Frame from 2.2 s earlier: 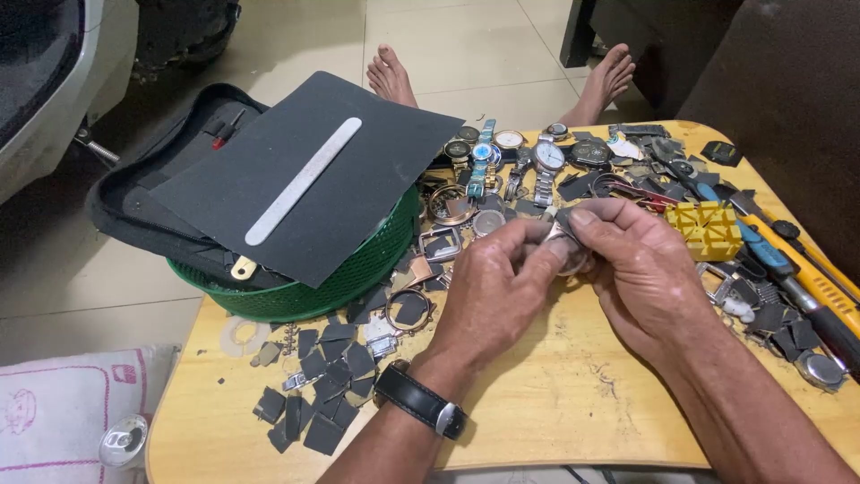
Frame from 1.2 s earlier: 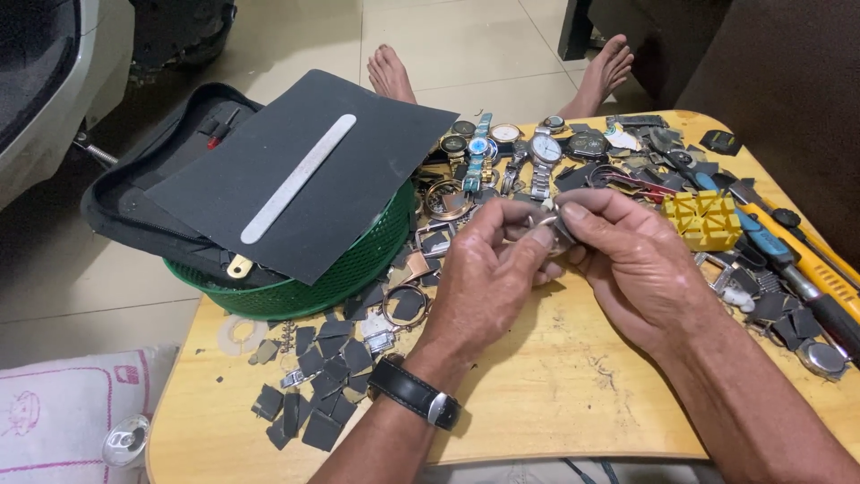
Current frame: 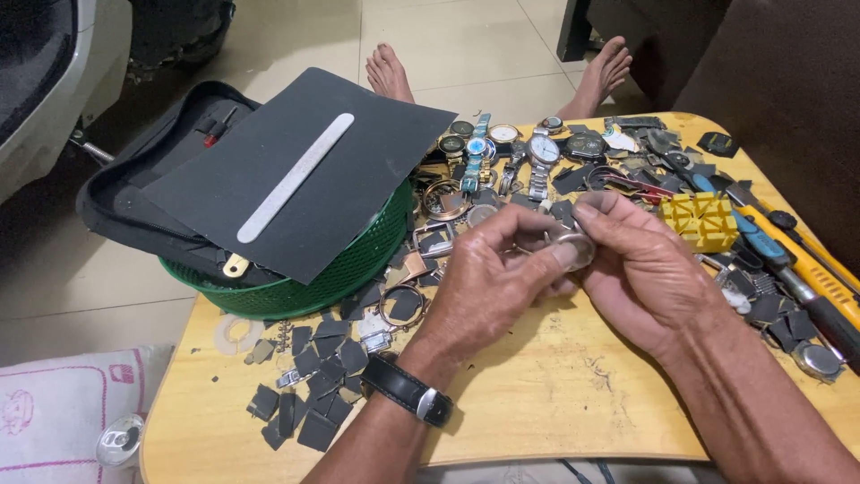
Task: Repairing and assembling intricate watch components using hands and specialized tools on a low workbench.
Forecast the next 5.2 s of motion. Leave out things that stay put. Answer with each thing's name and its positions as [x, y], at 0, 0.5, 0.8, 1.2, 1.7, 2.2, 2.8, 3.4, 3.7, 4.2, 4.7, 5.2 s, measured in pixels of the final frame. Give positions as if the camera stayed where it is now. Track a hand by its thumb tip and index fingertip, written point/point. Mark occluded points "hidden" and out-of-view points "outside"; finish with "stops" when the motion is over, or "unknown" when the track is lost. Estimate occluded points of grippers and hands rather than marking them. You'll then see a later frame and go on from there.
round metal watch case: [571, 249] [556, 237] [564, 241] [550, 232] [560, 241] [553, 238] [551, 242] [555, 239] [543, 238] [546, 239] stops
small dark sandpaper piece: [576, 221] [572, 226] [570, 215] [567, 225] [568, 214] [572, 223] [565, 218] [583, 213] [563, 233] [568, 230] [559, 215] [560, 214]
left hand: [567, 260]/[564, 235] [548, 236]/[543, 218] [551, 245]/[551, 223] [540, 233]/[536, 218] [559, 256]/[555, 237] [556, 251]/[545, 234] [561, 260]/[545, 250] [563, 261]/[549, 248] [555, 255]/[543, 241] [555, 249]/[541, 253] [561, 256]/[546, 265] [563, 259]/[549, 267]
right hand: [589, 210]/[578, 201] [584, 215]/[569, 201] [586, 210]/[573, 201] [578, 215]/[559, 203] [582, 209]/[568, 200] [583, 211]/[565, 202] [579, 211]/[569, 200] [598, 205]/[587, 187] [574, 223]/[556, 208] [579, 222]/[563, 200] [581, 211]/[564, 195] [581, 207]/[571, 196]

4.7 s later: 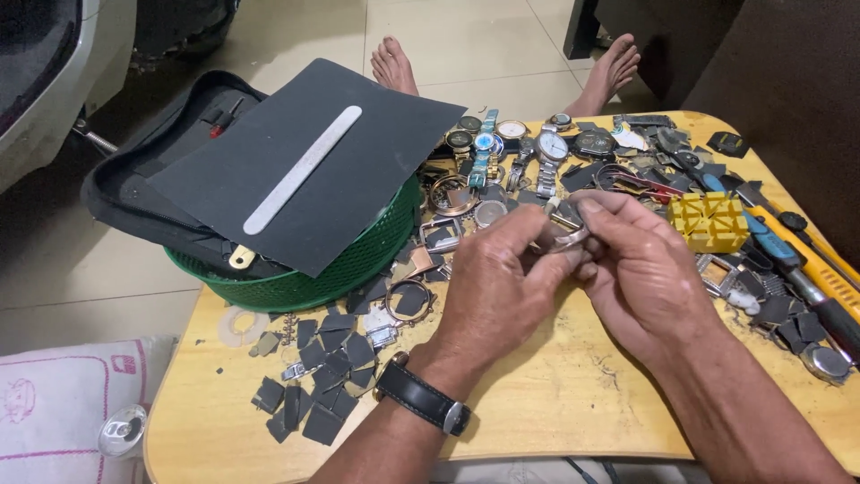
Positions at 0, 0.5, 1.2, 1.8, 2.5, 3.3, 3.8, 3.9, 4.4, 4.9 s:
round metal watch case: [563, 235] [565, 234] [545, 244] [551, 240] [547, 237] [532, 243] stops
small dark sandpaper piece: [571, 212] [572, 211] [557, 227] [570, 224] [569, 217] [543, 242] [546, 229] [546, 231] [545, 236] [548, 227]
left hand: [573, 253]/[558, 262] [575, 257]/[561, 264] [545, 252]/[541, 260] [555, 252]/[543, 266] [555, 251]/[537, 257] [541, 249]/[534, 254] [533, 253]/[534, 257] [534, 253]/[534, 260] [526, 249]/[533, 256] [533, 254]/[537, 258]
right hand: [594, 208]/[576, 192] [594, 204]/[583, 193] [563, 228]/[562, 209] [577, 224]/[573, 216] [577, 223]/[574, 215] [556, 233]/[531, 218] [556, 222]/[546, 213] [559, 221]/[550, 214] [553, 228]/[547, 218] [557, 220]/[550, 209]

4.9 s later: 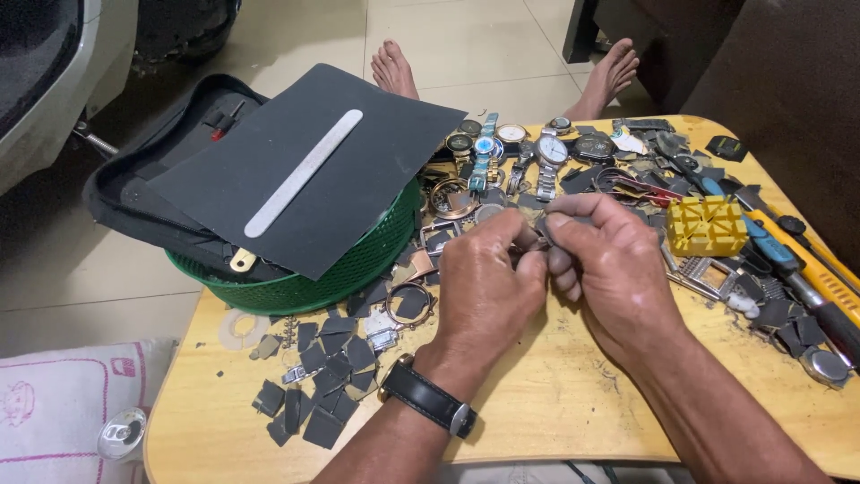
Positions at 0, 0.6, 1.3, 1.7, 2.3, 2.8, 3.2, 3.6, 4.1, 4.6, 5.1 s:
round metal watch case: [533, 241] [537, 237] [537, 237] [535, 237] [536, 239] [539, 243] [542, 241] [544, 245] [549, 246] stops
small dark sandpaper piece: [544, 229] [554, 219] [556, 223] [562, 219] [557, 225] [561, 227] [563, 228] [564, 229] [574, 228] stops
left hand: [529, 255]/[534, 260] [529, 252]/[530, 256] [536, 248]/[527, 257] [540, 248]/[527, 256] [538, 247]/[527, 256] [537, 256]/[533, 262] [537, 254]/[533, 265] [538, 259]/[538, 264] [550, 260]/[543, 265] stops
right hand: [554, 221]/[546, 210] [566, 224]/[557, 228] [566, 239]/[560, 222] [577, 228]/[568, 205] [566, 242]/[560, 231] [570, 238]/[564, 232] [573, 242]/[561, 237] [574, 242]/[562, 233] [582, 238]/[573, 220] stops

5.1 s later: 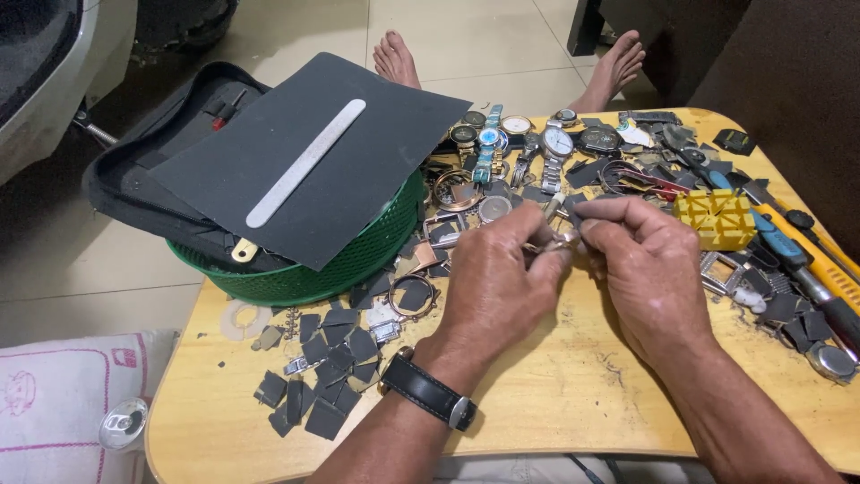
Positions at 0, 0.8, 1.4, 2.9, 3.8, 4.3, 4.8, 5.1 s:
round metal watch case: [555, 242] [548, 242] [545, 241] [549, 240] [540, 226] [551, 231] stops
left hand: [561, 254]/[550, 262] [559, 254]/[542, 261] [549, 254]/[533, 261] [551, 255]/[556, 239] [547, 238]/[545, 228] [560, 244]/[559, 236] [555, 241]/[557, 242] [553, 240]/[552, 241]

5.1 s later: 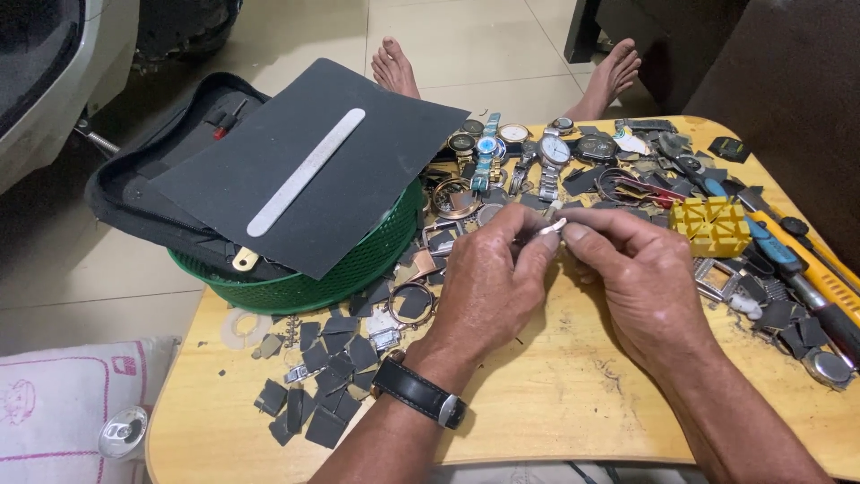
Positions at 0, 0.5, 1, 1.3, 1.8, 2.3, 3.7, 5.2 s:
right hand: [575, 240]/[564, 219] [583, 231]/[568, 215] [582, 236]/[568, 223] [580, 236]/[568, 224] [582, 231]/[571, 212] [582, 228]/[571, 212] [580, 215]/[564, 209] [580, 217]/[568, 226]

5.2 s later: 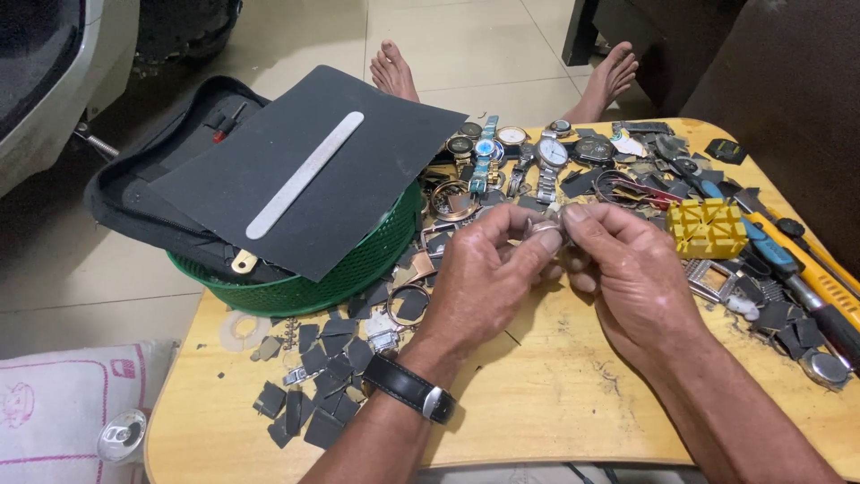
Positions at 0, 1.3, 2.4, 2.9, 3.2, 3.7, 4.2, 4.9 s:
small dark sandpaper piece: [563, 219] [554, 221] [554, 225] [556, 233] [551, 230] [552, 232] [549, 235] [564, 219]
left hand: [552, 245]/[551, 236] [565, 266]/[554, 260] [554, 250]/[543, 244] [555, 264]/[547, 263] [542, 257]/[535, 260] [536, 259]/[535, 256] [533, 258]/[534, 254] [555, 251]/[541, 243]
right hand: [577, 217]/[566, 226] [571, 217]/[564, 210] [570, 229]/[554, 220] [569, 228]/[556, 225] [566, 236]/[559, 218] [565, 240]/[561, 222] [564, 241]/[557, 227] [585, 218]/[559, 205]

